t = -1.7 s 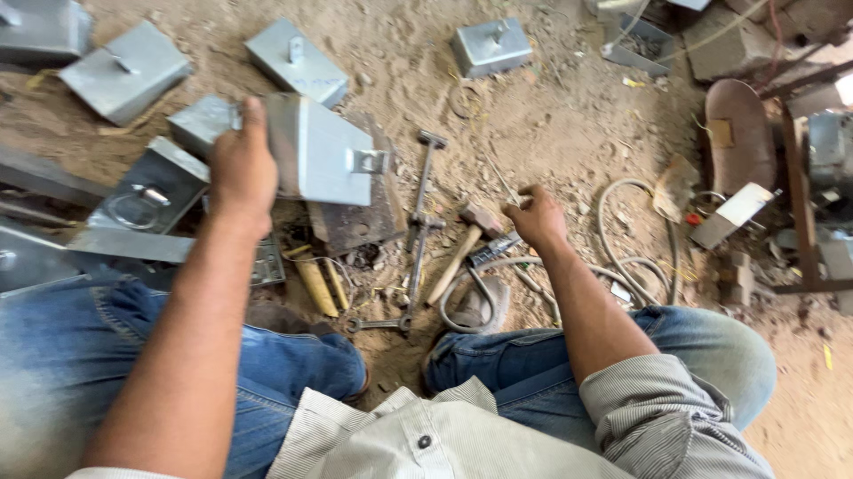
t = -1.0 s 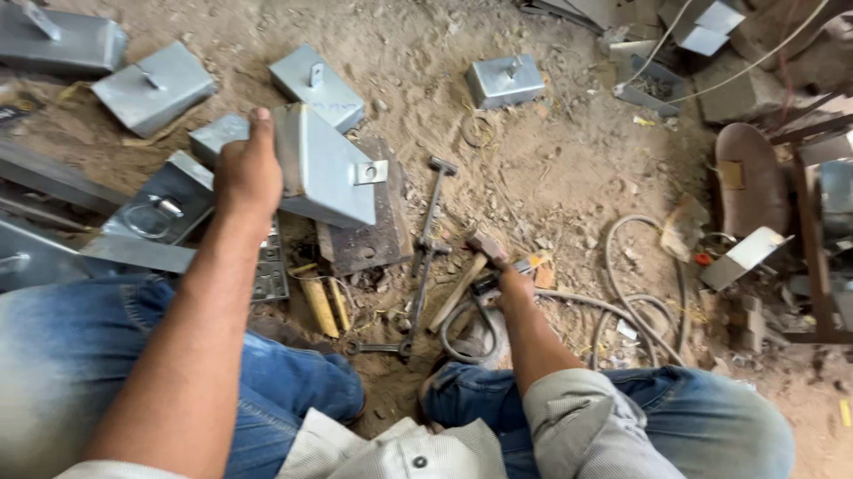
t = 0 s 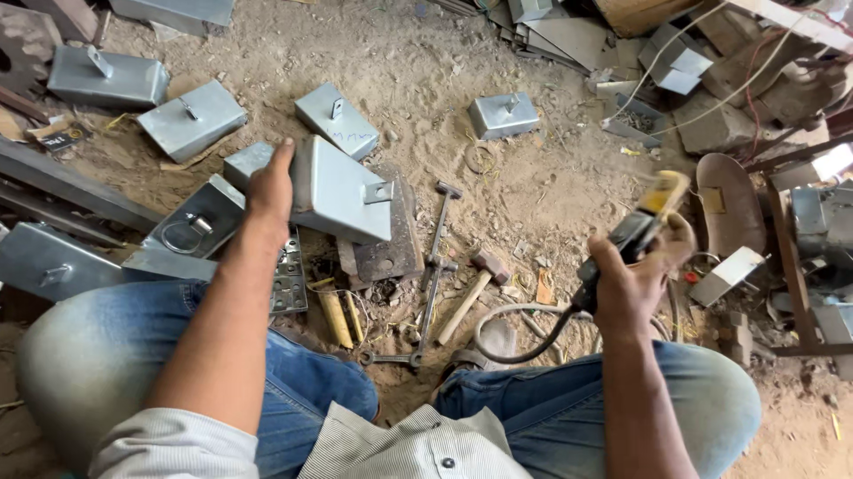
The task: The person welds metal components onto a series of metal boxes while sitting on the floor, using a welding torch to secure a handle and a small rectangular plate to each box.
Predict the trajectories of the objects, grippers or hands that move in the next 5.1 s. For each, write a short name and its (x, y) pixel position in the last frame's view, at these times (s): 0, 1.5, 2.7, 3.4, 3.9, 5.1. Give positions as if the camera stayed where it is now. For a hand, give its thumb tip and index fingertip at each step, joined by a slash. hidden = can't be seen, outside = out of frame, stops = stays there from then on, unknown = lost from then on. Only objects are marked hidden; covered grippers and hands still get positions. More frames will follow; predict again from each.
yellow and black welding electrode holder with rod: (637, 236) (478, 292) (478, 296) (479, 297) (480, 307) (471, 305)
left hand: (290, 138)/(311, 163) (300, 139)/(319, 178) (297, 143)/(318, 180) (294, 141)/(310, 180) (288, 142)/(312, 156) (299, 140)/(310, 189)
right hand: (598, 243)/(670, 221) (452, 323)/(478, 271) (450, 328)/(472, 291) (451, 326)/(473, 274) (451, 327)/(475, 286) (447, 334)/(464, 282)

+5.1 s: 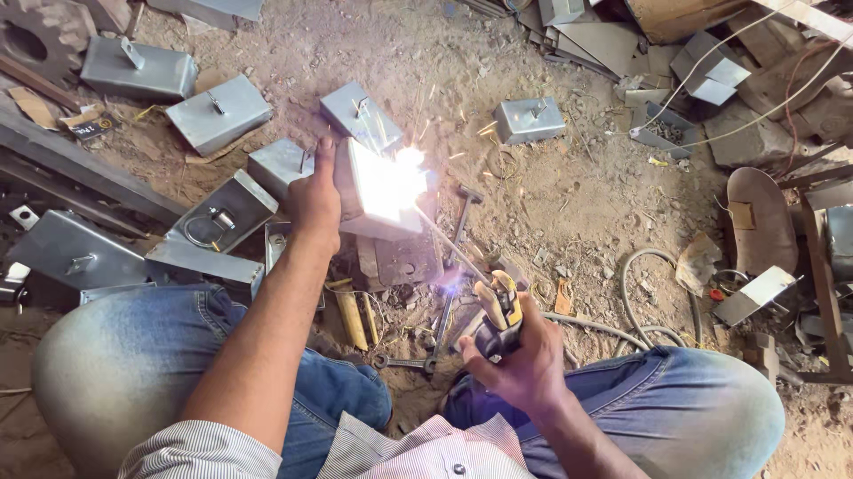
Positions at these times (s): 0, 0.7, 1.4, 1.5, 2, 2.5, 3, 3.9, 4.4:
galvanized metal box with tab: (376, 190) (376, 188) (374, 190) (376, 188) (373, 191) (330, 217) (328, 238) (320, 241) (321, 242)
yellow and black welding electrode holder with rod: (501, 317) (504, 313) (495, 316) (496, 315) (537, 310) (529, 310) (463, 324) (446, 327) (443, 326)
left hand: (327, 139)/(334, 187) (330, 137)/(343, 179) (327, 139)/(337, 191) (325, 141)/(336, 190) (323, 140)/(342, 175) (251, 187)/(292, 198) (273, 225)/(292, 243) (274, 233)/(290, 245) (261, 233)/(291, 244)
right hand: (471, 342)/(491, 290) (466, 335)/(493, 291) (463, 342)/(487, 303) (464, 339)/(490, 302) (491, 331)/(521, 300) (495, 322)/(510, 302) (427, 349)/(450, 330) (406, 358)/(430, 334) (405, 360)/(430, 334)

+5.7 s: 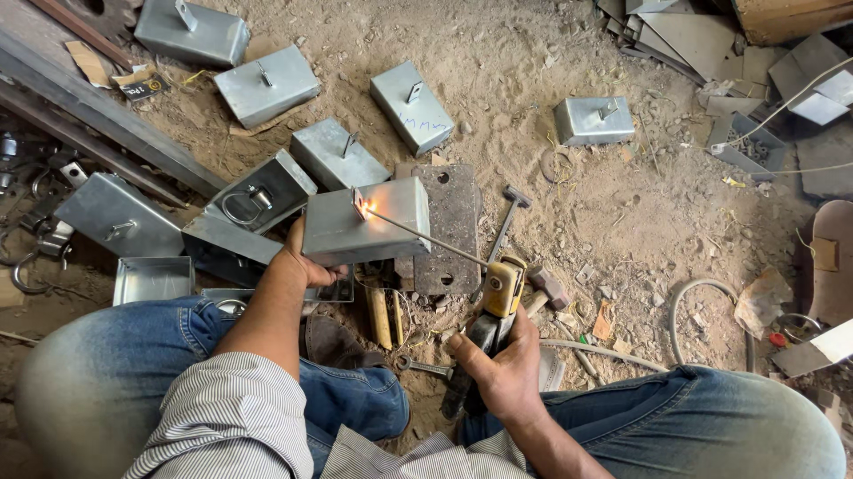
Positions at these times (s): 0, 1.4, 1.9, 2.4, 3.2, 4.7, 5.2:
galvanized metal box with tab: (367, 222) (374, 220) (393, 209) (408, 197) stops
yellow and black welding electrode holder with rod: (492, 315) (558, 304) (571, 292) (569, 318) (542, 317) (531, 313) (529, 315)
left hand: (322, 202)/(340, 219) (332, 202)/(351, 218) (323, 186)/(355, 199) (336, 181)/(360, 192) (336, 198)/(367, 199) (339, 218)/(378, 217) (338, 218)/(376, 215)
right hand: (454, 340)/(476, 319) (514, 315)/(538, 293) (521, 299)/(549, 288) (524, 324)/(547, 296) (502, 329)/(522, 319) (490, 327)/(508, 311) (490, 326)/(507, 316)

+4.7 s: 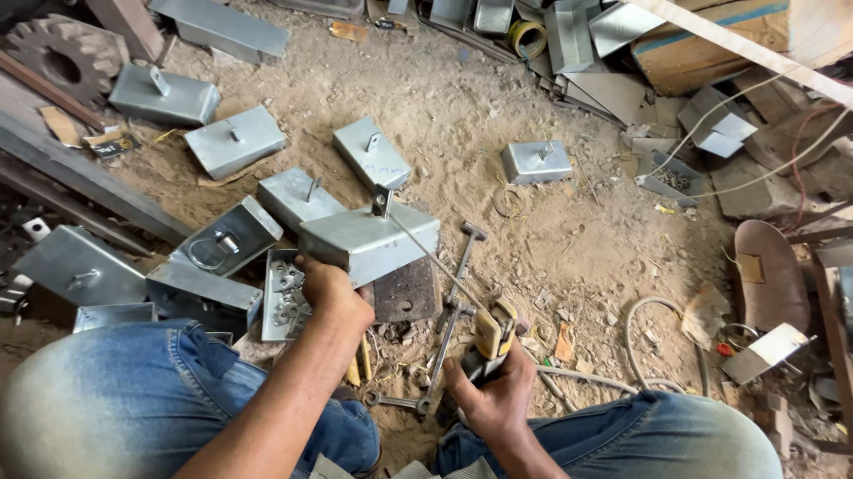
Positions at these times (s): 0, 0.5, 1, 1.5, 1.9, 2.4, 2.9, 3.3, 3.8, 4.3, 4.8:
yellow and black welding electrode holder with rod: (489, 341) (487, 343) (488, 341) (493, 341) (487, 341) (484, 339) (484, 339) (484, 338) (482, 337) (503, 350) (504, 349)
left hand: (297, 261)/(337, 257) (297, 261)/(336, 255) (294, 256)/(332, 250) (297, 248)/(330, 242) stops
right hand: (450, 358)/(468, 341) (450, 358)/(467, 346) (449, 358)/(469, 341) (450, 351)/(473, 343) (446, 354)/(467, 333) (444, 355)/(465, 336) (443, 355)/(465, 341) (445, 357)/(465, 321) (440, 356)/(466, 314) (463, 361)/(485, 348) (462, 360)/(483, 350)

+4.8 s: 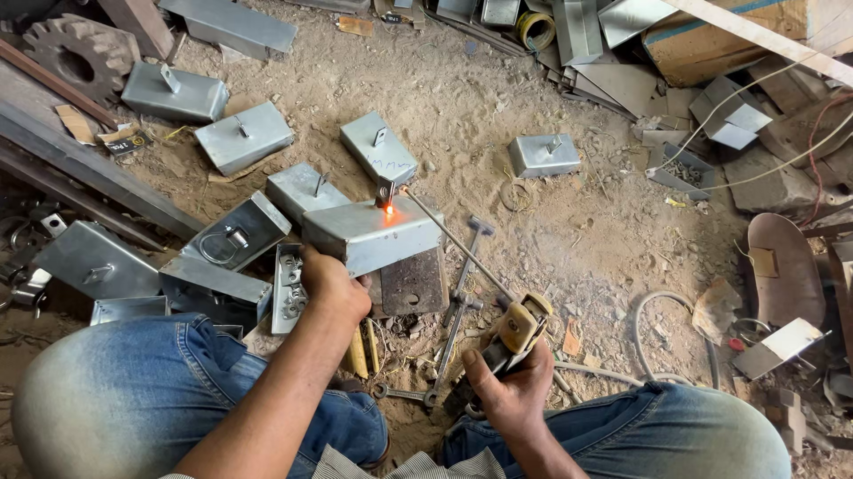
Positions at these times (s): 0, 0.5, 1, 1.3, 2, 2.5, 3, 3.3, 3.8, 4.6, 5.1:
galvanized metal box with tab: (372, 234) (378, 234) (400, 235) (376, 218) (390, 224) stops
yellow and black welding electrode holder with rod: (509, 343) (518, 341) (547, 328) (547, 332) (522, 339) (517, 341) (511, 339) (511, 339) (511, 337) (558, 330) (554, 337)
left hand: (304, 244)/(334, 238) (323, 214)/(361, 220) (343, 221)/(350, 255) (305, 223)/(344, 235) (319, 228)/(357, 247) (324, 225)/(363, 235) (324, 224)/(367, 245) (326, 224)/(365, 239) (328, 221)/(363, 258) (328, 221)/(362, 233) (323, 222)/(366, 238)
right hand: (467, 353)/(488, 344) (478, 350)/(494, 340) (507, 340)/(530, 343) (507, 346)/(527, 340) (488, 357)/(514, 315) (479, 356)/(504, 339) (475, 357)/(500, 340) (476, 354)/(497, 340) (479, 358)/(503, 308) (522, 338)/(539, 335) (515, 343)/(534, 339)

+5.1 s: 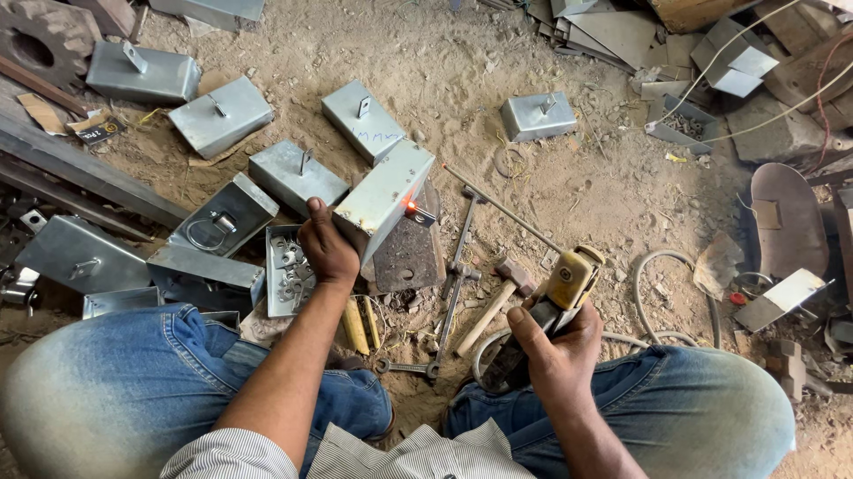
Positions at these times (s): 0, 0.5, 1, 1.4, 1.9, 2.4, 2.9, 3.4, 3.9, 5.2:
yellow and black welding electrode holder with rod: (553, 305) (554, 305) (572, 305) (535, 301) (506, 293) (497, 298) (492, 297) (503, 305) (502, 307) (501, 356)
left hand: (310, 202)/(357, 216) (314, 202)/(359, 218) (316, 192)/(353, 202) (316, 174)/(341, 186) (367, 205)/(372, 209) (481, 369)/(464, 355) (477, 369)/(463, 351) (474, 364)/(463, 344) (475, 373)/(457, 356) (448, 353)/(447, 334)
right hand: (514, 313)/(533, 308) (515, 315)/(532, 307) (530, 312)/(544, 306) (493, 313)/(516, 315) (467, 306)/(495, 270) (460, 313)/(485, 281) (461, 313)/(481, 271) (466, 310)/(492, 286) (458, 318)/(486, 290) (461, 336)/(495, 295)

